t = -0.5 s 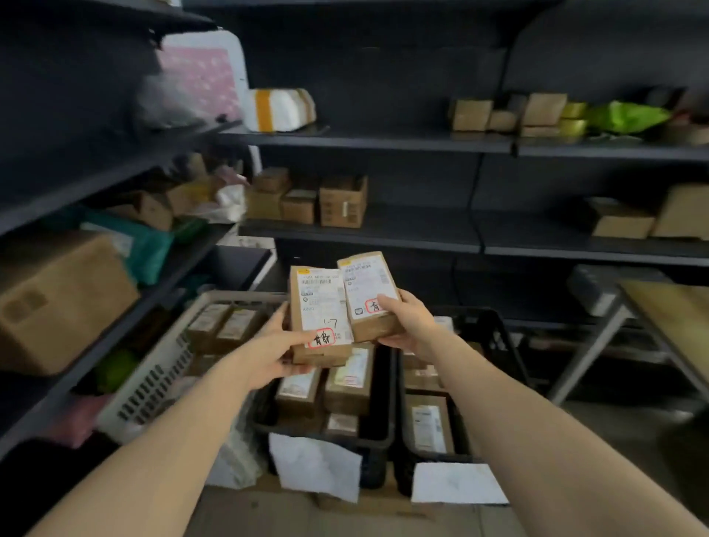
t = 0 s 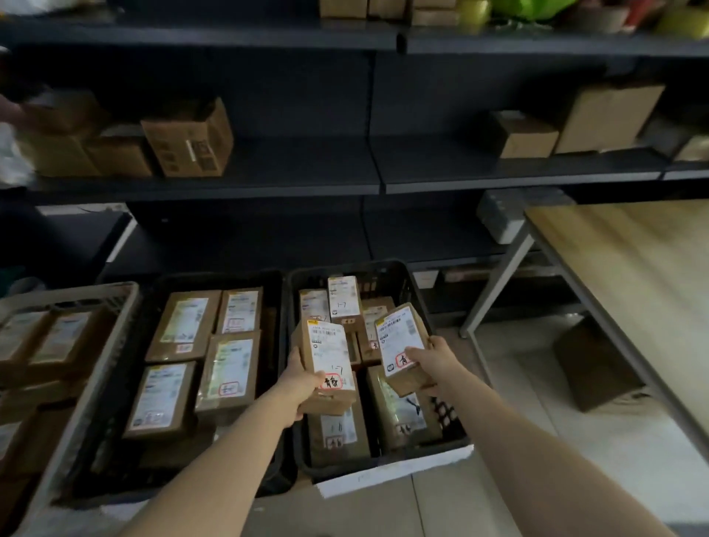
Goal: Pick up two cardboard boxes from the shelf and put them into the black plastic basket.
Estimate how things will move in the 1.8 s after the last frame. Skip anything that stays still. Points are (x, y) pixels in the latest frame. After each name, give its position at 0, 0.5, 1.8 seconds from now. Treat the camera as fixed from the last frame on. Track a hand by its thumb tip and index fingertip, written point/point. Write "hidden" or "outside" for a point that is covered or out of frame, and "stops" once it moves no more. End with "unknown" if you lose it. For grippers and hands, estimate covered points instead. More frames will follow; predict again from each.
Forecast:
long cardboard box with white label: (328, 364) (348, 357) (358, 361)
small cardboard box with white label: (403, 348) (392, 325) (377, 305)
left hand: (325, 376)/(303, 347) (342, 367)/(331, 347) (350, 372)/(341, 357)
right hand: (405, 350)/(424, 341) (395, 335)/(412, 332) (363, 360)/(368, 361)

